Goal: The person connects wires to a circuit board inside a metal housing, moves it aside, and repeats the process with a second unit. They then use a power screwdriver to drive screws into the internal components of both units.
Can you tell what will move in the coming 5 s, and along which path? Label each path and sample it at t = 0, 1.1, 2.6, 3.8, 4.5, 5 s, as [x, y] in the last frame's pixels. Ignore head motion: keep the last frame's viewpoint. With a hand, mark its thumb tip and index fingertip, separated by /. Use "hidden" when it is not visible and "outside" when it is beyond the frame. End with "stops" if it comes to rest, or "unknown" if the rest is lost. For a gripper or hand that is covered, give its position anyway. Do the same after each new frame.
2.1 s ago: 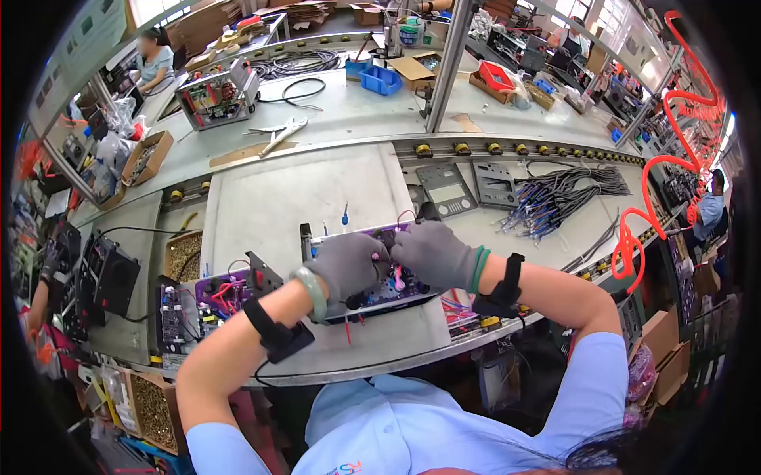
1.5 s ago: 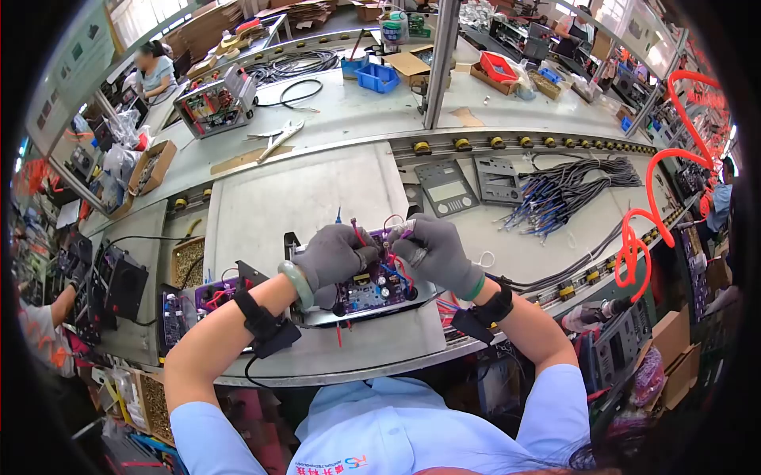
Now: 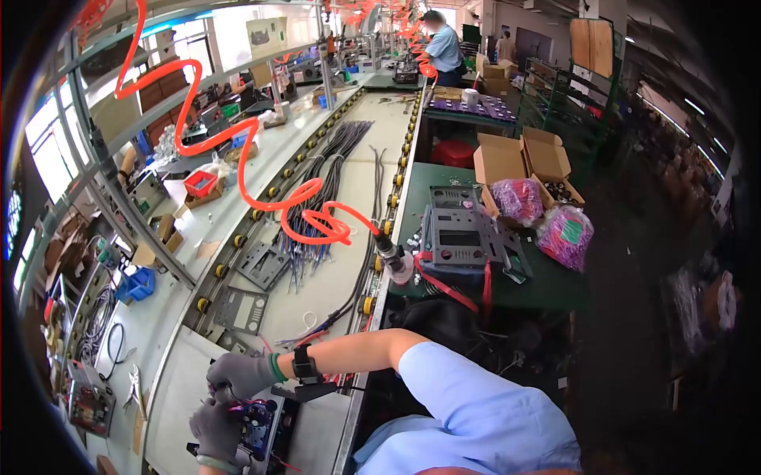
open metal housing with purple circuit board: [252, 430] [211, 436] [212, 439] [214, 422] [212, 421] [227, 441]
left hand: [233, 413]/[231, 410] [225, 389]/[224, 392] [226, 389]/[220, 391] [225, 384]/[226, 386] [223, 379]/[225, 383] outside
right hand: [222, 399]/[218, 391] [235, 373]/[224, 358] [230, 371]/[229, 365] [243, 370]/[225, 354] [233, 369]/[225, 358] [321, 337]/[319, 331]

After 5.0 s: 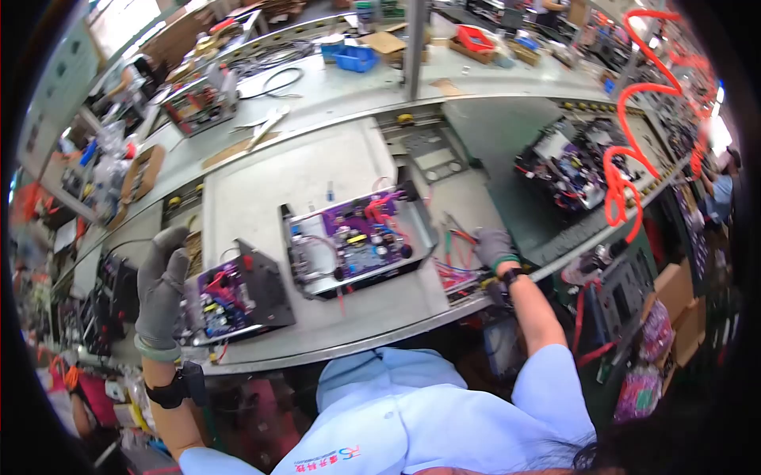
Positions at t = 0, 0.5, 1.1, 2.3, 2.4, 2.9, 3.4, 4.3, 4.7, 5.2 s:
open metal housing with purple circuit board: [235, 297] [234, 294] [263, 278] [230, 315] [230, 317] [229, 312] [227, 309] [225, 326] stops
black power cord: hidden [470, 212] [423, 299] [394, 319] [395, 317] [389, 308] [382, 290] [404, 305] [284, 326] [288, 323]
left hand: [181, 256]/[184, 235] [223, 344]/[215, 332] [248, 330]/[240, 332] [276, 323]/[272, 308] [274, 323]/[270, 311] [275, 328]/[274, 312] [278, 327]/[275, 317] [251, 338]/[250, 334] [227, 298]/[231, 289] [247, 283]/[251, 279]
right hand: [474, 243]/[477, 237] [472, 221]/[469, 211] [376, 331]/[368, 320] [301, 310]/[303, 309] [301, 310]/[301, 308] [307, 314]/[297, 309] [307, 316]/[292, 306] [318, 319]/[301, 303] [260, 295]/[236, 272] [260, 274]/[250, 264]

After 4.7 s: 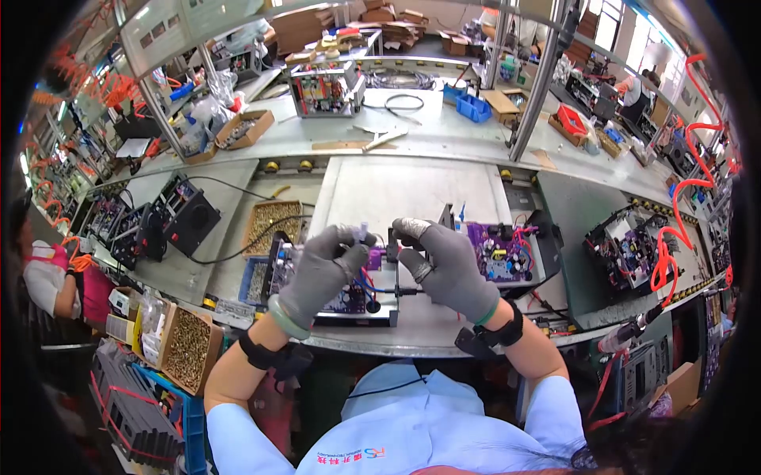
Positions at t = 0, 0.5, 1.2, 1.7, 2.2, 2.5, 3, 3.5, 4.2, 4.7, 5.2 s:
black power cord: [410, 292] [415, 290] [416, 289] [503, 308] [501, 306] [499, 301] [496, 304] [497, 310] [501, 312] [495, 305] [494, 302]
left hand: [367, 250]/[371, 244] [394, 244]/[394, 243] [394, 254]/[395, 256] [366, 267]/[363, 265] [366, 267]/[361, 265] [364, 266]/[361, 266] [367, 266]/[367, 262] [372, 270]/[370, 267] [367, 257]/[363, 255] [372, 264]/[370, 259] [377, 268]/[374, 260]
right hand: [405, 257]/[398, 227] [408, 240]/[405, 229] [403, 252]/[401, 242] [387, 267]/[397, 234] [390, 268]/[400, 244] [394, 269]/[401, 238] [391, 267]/[400, 239] [390, 266]/[400, 240] [392, 270]/[403, 237] stops

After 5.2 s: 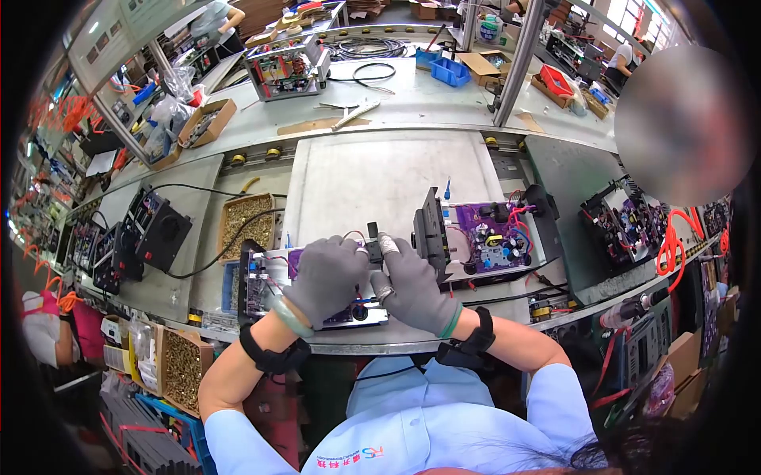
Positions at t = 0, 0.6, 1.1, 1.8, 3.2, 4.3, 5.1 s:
open metal housing with purple circuit board: [485, 237] [485, 237] [485, 237] [485, 237] [415, 248] stops
open metal housing with purple circuit board: [313, 283] [313, 288] [330, 291] [258, 288] [249, 281] stops
black power cord: [493, 300] [497, 304] [436, 308] stops
black power cord: hidden hidden hidden [516, 291] [489, 265] [487, 258] [481, 257]
left hand: [358, 273]/[354, 266] [370, 307]/[373, 296] [380, 307]/[411, 280] [327, 302]/[318, 285] [476, 264]/[478, 255] [493, 231]/[493, 225] [480, 230]/[475, 228]
right hand: [379, 275]/[385, 236] [410, 309]/[396, 285] [551, 238]/[565, 223] [534, 277]/[537, 274] [498, 263]/[496, 252] [506, 234]/[507, 198] [494, 232]/[494, 221]

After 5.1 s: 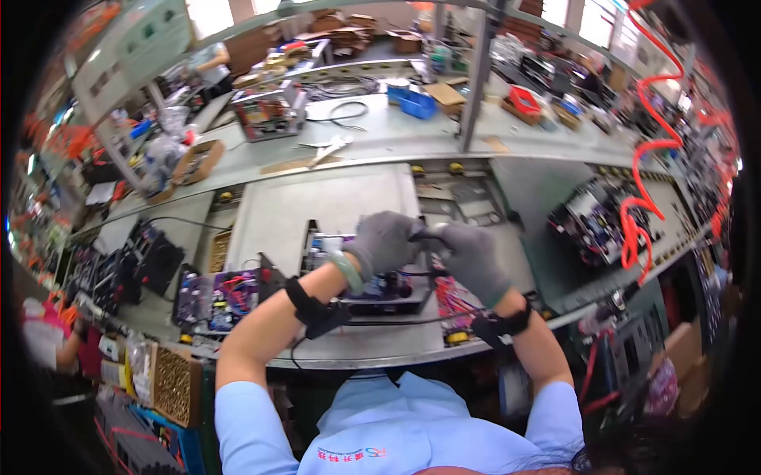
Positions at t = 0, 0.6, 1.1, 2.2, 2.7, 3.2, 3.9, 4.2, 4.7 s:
open metal housing with purple circuit board: [366, 271] [370, 270] [367, 266] [369, 265] [370, 269] [370, 269] [383, 242] [378, 217] [372, 270]
open metal housing with purple circuit board: [228, 299] [228, 299] [228, 299] [228, 299] [228, 299] [239, 302] [257, 287] [264, 254] [255, 290]
black power cord: [392, 323] [392, 323] [392, 323] [392, 323] [392, 323] [392, 323] [370, 244] [363, 197] [344, 235]
black power cord: [434, 273] [501, 292] [497, 288] [502, 290] [481, 290] [481, 290] [492, 225] [480, 208] [481, 235]
left hand: [421, 246]/[417, 245] [401, 255]/[393, 255] [403, 253]/[399, 251] [398, 249]/[398, 250] [364, 239]/[366, 217] [176, 299]/[185, 300] [200, 272]/[202, 278] [214, 229]/[217, 239] [200, 277]/[200, 284]
right hand: [431, 246]/[430, 236] [426, 252]/[432, 230] [425, 252]/[432, 231] [424, 258]/[432, 232] [463, 249]/[463, 244] [451, 256]/[456, 233] [382, 223]/[388, 209] [372, 190]/[380, 182] [366, 245]/[373, 230]

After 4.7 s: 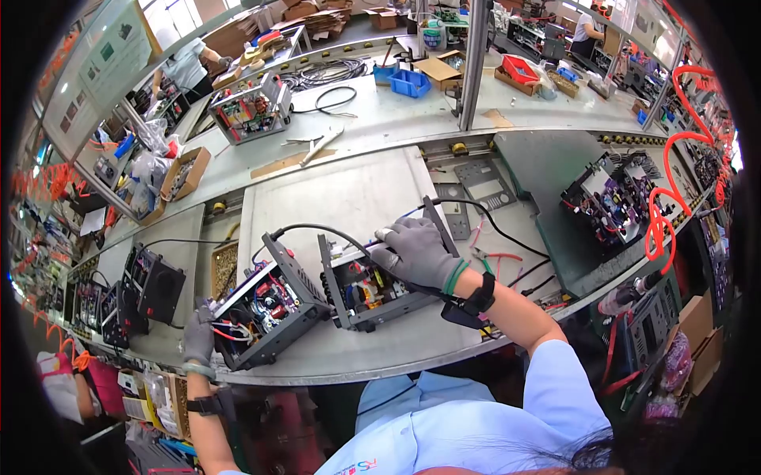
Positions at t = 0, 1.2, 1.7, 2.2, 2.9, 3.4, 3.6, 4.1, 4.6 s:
black power cord: [351, 240] [381, 192] stops
cutters with red and green handles: [490, 259] [490, 265] [502, 270] [502, 265] [512, 259] [449, 349] [443, 349] [431, 316] [388, 264]
left hand: [203, 306]/[205, 312] [347, 271]/[356, 265] [350, 280]/[355, 273] [352, 276]/[354, 275] [366, 260]/[368, 255] [348, 263]/[347, 264] [349, 263]/[346, 266] [349, 264]/[349, 266] [352, 260]/[351, 261]
right hand: [379, 256]/[383, 236] [499, 287]/[511, 253] [512, 276]/[515, 263] [497, 281]/[501, 274] [508, 275]/[503, 272] [462, 362]/[464, 357] [456, 357]/[456, 351] [451, 321]/[443, 311] [419, 262]/[394, 247]

